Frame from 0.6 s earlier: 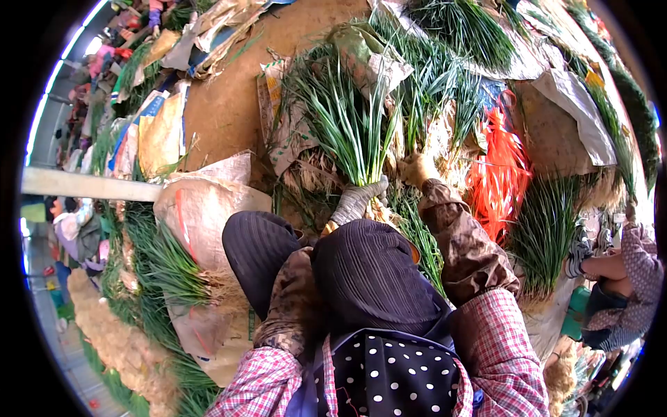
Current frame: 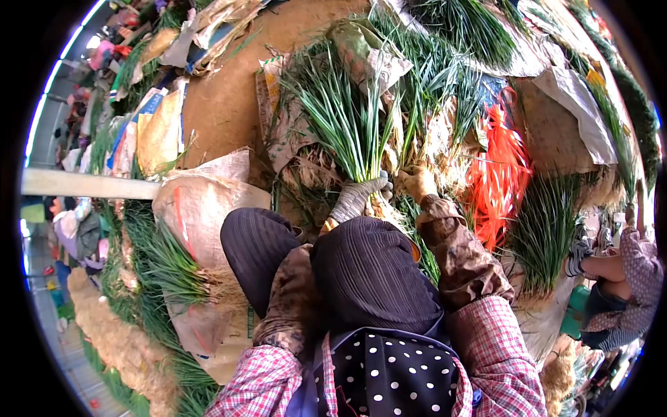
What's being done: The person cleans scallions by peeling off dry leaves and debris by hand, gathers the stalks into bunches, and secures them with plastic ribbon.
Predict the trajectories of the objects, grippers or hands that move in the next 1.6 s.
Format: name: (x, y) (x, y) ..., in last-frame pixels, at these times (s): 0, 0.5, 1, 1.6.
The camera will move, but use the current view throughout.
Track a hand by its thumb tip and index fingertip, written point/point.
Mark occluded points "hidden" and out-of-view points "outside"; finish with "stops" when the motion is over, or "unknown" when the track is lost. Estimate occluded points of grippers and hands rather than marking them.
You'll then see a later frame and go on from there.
bunch of green scallions: (354, 133) (350, 133) (347, 131) (248, 146)
scallion stalk with dry leaves: (411, 125) (418, 125) (430, 155) hidden
left hand: (386, 180)/(385, 175) (383, 179)/(383, 175) (379, 174)/(383, 172) (300, 152)/(302, 132)
right hand: (401, 172)/(403, 170) (406, 168)/(408, 169) (436, 216)/(431, 214) (326, 160)/(334, 110)

